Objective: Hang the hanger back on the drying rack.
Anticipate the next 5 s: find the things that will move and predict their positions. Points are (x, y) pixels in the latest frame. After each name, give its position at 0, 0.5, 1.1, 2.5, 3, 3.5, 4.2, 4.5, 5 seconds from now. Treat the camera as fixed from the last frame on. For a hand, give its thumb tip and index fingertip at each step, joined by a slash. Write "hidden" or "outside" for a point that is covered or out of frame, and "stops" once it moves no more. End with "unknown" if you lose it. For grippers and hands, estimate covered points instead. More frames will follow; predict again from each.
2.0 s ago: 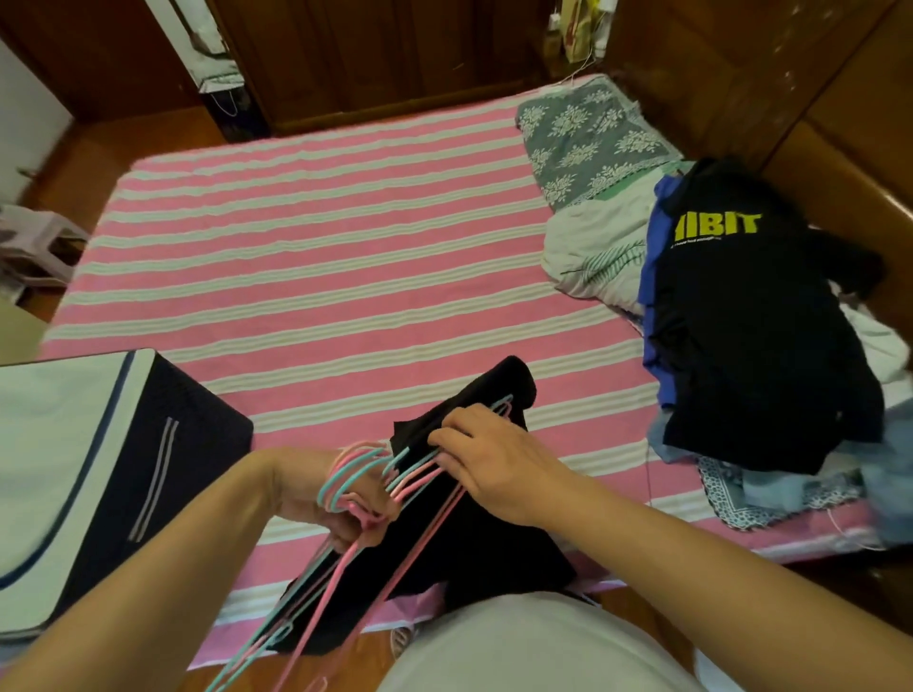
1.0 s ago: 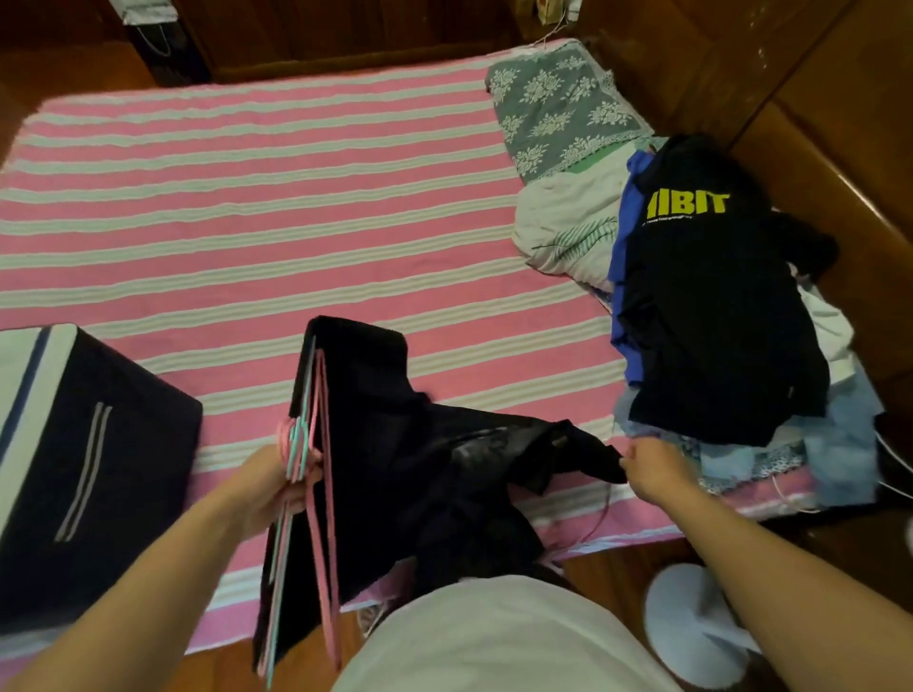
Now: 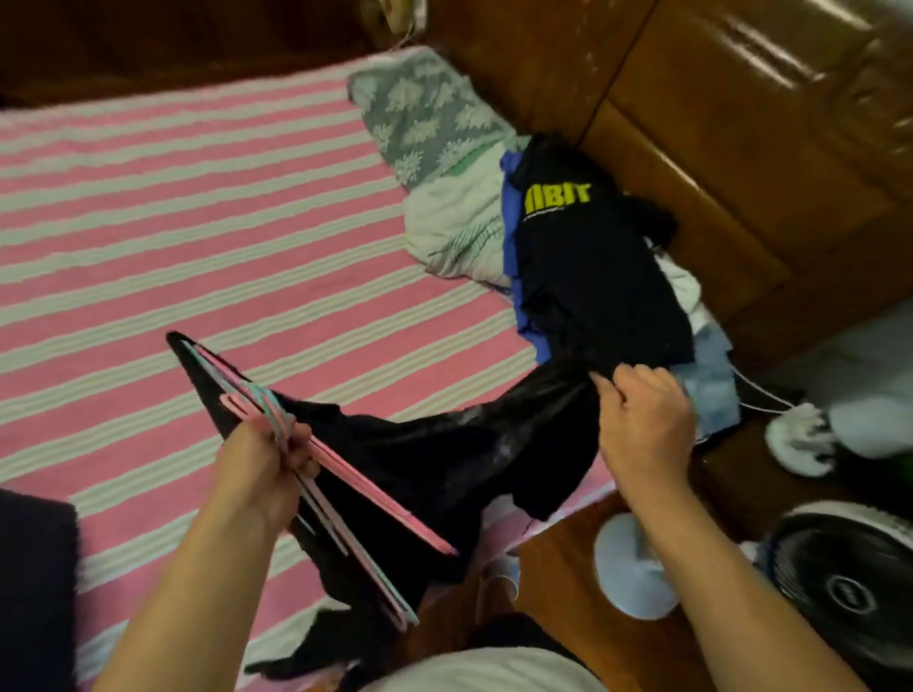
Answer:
bunch of pink and teal hangers: (317, 482) (466, 331) (476, 257) (361, 344) (194, 648) outside (153, 564) (344, 323) (505, 248)
black T-shirt with small chest logo: (335, 571) (440, 427) (493, 388) (403, 492) (389, 469) (379, 485) (416, 454) (709, 380) (770, 236)
black T-shirt with grey print: (492, 449) (791, 287) (618, 269) (581, 238) stops
left hand: (286, 421)/(290, 422) (419, 255)/(428, 254) (426, 231)/(443, 208) (267, 343)/(261, 310) (239, 643)/(237, 664) outside (162, 530)/(188, 520) (345, 269)/(369, 267) (488, 184)/(510, 170)
right hand: (606, 373)/(615, 402) outside (626, 118)/(610, 116) (521, 428)/(512, 421) (488, 397)/(484, 410) (371, 596)/(372, 597) (488, 332)/(491, 360) outside outside

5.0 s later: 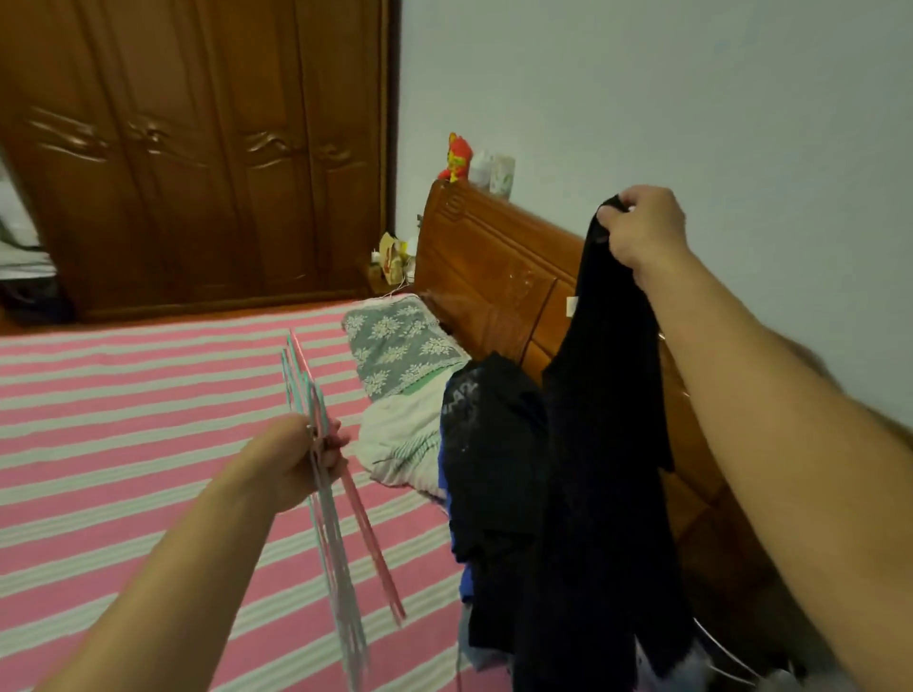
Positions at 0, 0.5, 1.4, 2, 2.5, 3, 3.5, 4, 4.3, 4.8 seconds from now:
bunch of pink and teal hangers: (331, 492) (343, 575) outside outside hidden hidden hidden hidden hidden hidden
black T-shirt with small chest logo: (606, 478) (511, 475) stops
left hand: (325, 437)/(337, 430) (308, 494)/(329, 483) outside unknown
right hand: (602, 205)/(603, 211) (435, 442)/(426, 446) (285, 617)/(280, 642) unknown

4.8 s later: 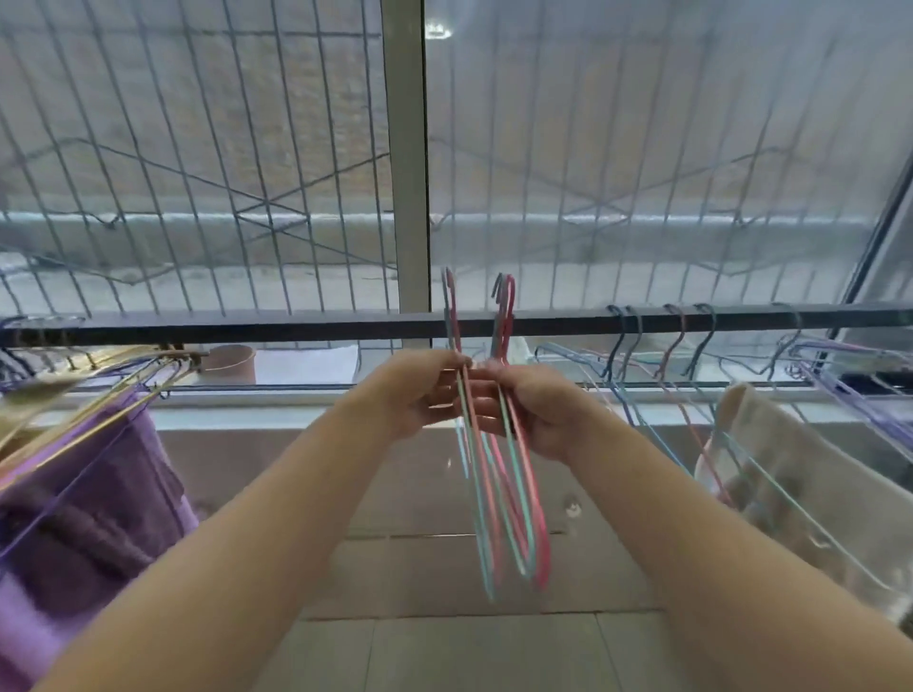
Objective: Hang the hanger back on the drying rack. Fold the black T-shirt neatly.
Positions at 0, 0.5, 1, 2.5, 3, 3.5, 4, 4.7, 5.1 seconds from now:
bunch of pink and teal hangers: (492, 449) (498, 465) (537, 469) hidden hidden hidden hidden hidden hidden
left hand: (466, 365)/(477, 371) (443, 389)/(454, 398) (427, 455)/(427, 450) unknown
right hand: (483, 367)/(454, 386) (506, 376)/(483, 413) (550, 388)/(535, 378) unknown

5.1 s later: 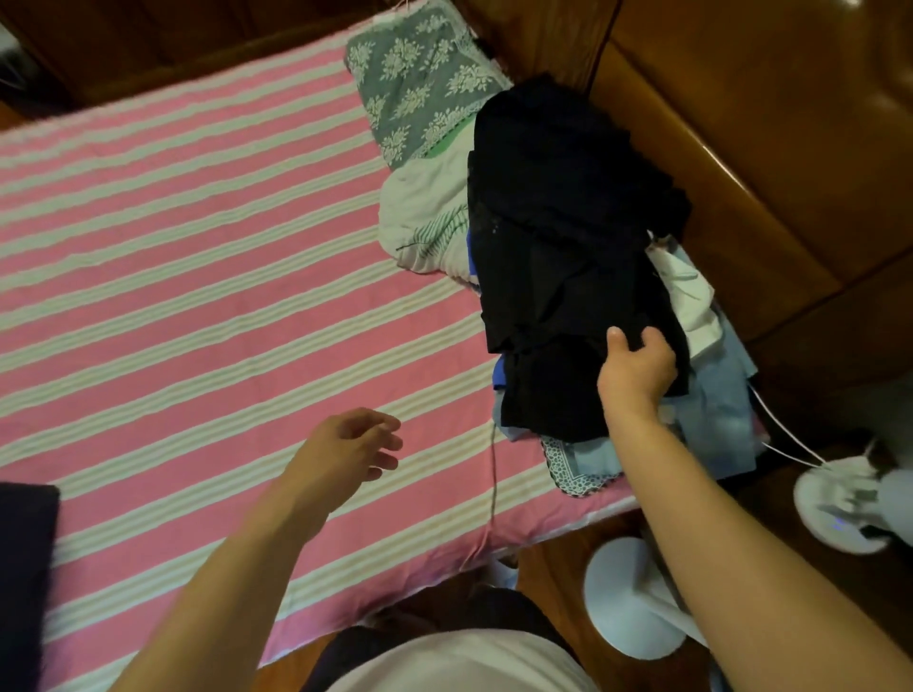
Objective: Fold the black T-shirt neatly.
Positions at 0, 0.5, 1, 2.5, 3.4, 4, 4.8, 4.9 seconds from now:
black T-shirt with small chest logo: (571, 243) (557, 278) (509, 338) (134, 423) (269, 484) (280, 506) (96, 231) (89, 222)
left hand: (382, 424)/(399, 429) (541, 419)/(539, 356) (374, 388)/(392, 417) outside outside outside outside outside
right hand: (619, 329)/(623, 338) (508, 345)/(517, 344) (456, 459)/(445, 411) outside/(24, 347) (417, 410)/(425, 402) (425, 532)/(411, 491) outside outside

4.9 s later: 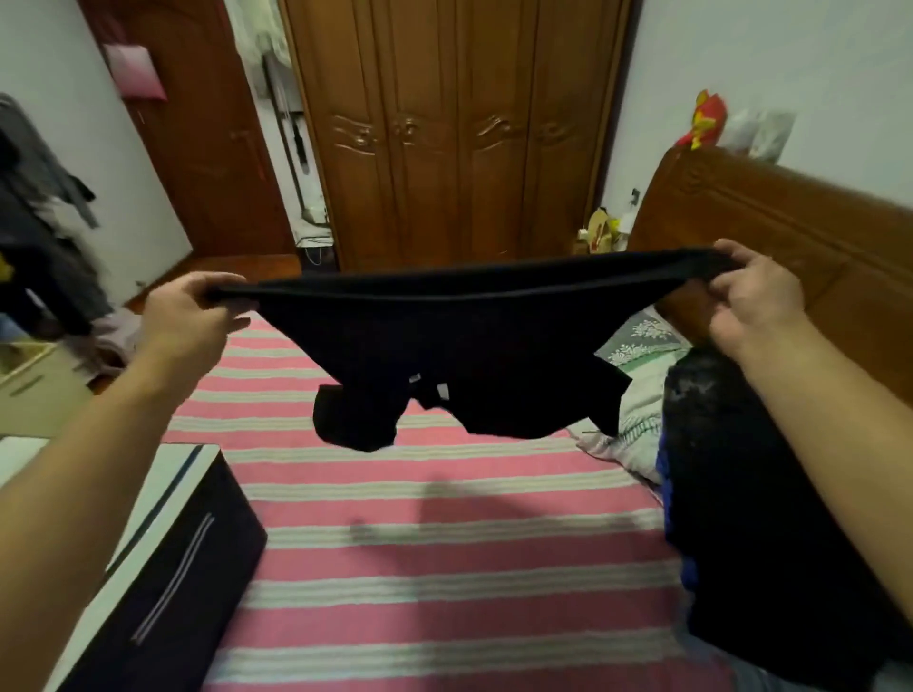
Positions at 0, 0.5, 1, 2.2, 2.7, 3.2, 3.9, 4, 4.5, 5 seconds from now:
black T-shirt with small chest logo: (471, 357) (535, 468) (500, 592) (473, 682) (466, 514) (458, 325) (471, 573) (471, 568) (469, 589) (480, 598)
left hand: (247, 304)/(252, 284) (366, 477)/(388, 467) (499, 529)/(488, 538) outside unknown
right hand: (703, 295)/(712, 249) (666, 377)/(640, 360) (503, 518)/(481, 489) outside unknown

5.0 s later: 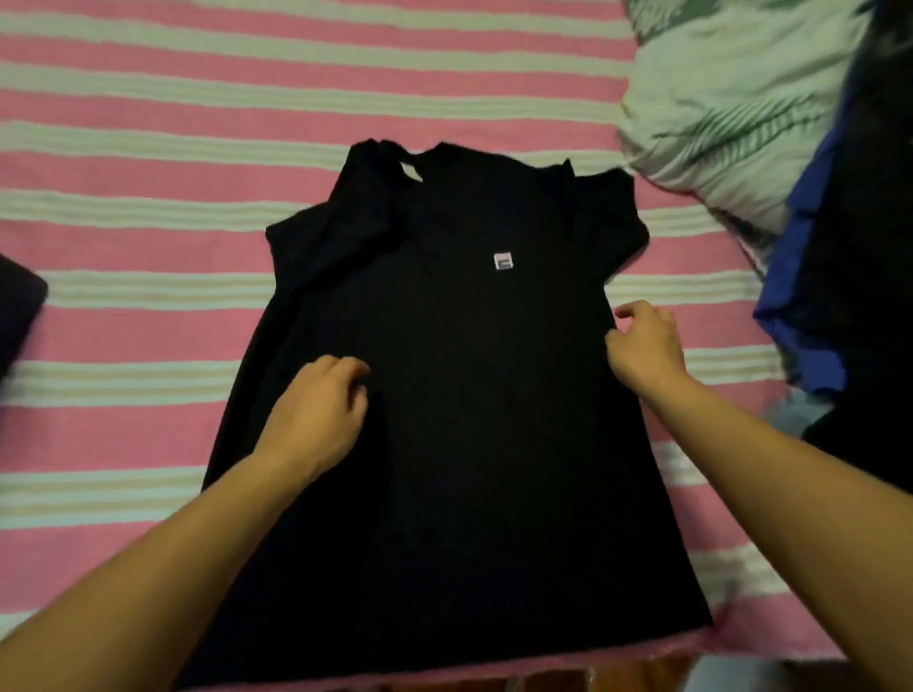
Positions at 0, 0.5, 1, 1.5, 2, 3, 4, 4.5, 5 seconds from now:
black T-shirt with small chest logo: (464, 414) (464, 414) (404, 332) (373, 338) (435, 333) (496, 319) (492, 393) (458, 448) (440, 689)
left hand: (362, 387)/(364, 368) (381, 312)/(370, 287) (330, 210)/(304, 198) (155, 232)/(95, 230) (414, 261)/(403, 225) (481, 230)/(469, 209) (399, 210)/(406, 207) (460, 263)/(420, 247) (404, 184)/(415, 152)
right hand: (615, 332)/(619, 311) (582, 287)/(613, 255) (468, 265)/(476, 233) (466, 265)/(474, 233) (503, 231)/(505, 220) (620, 230)/(623, 231) (504, 179)/(501, 180) (656, 469)/(676, 489) (597, 588)/(619, 597)

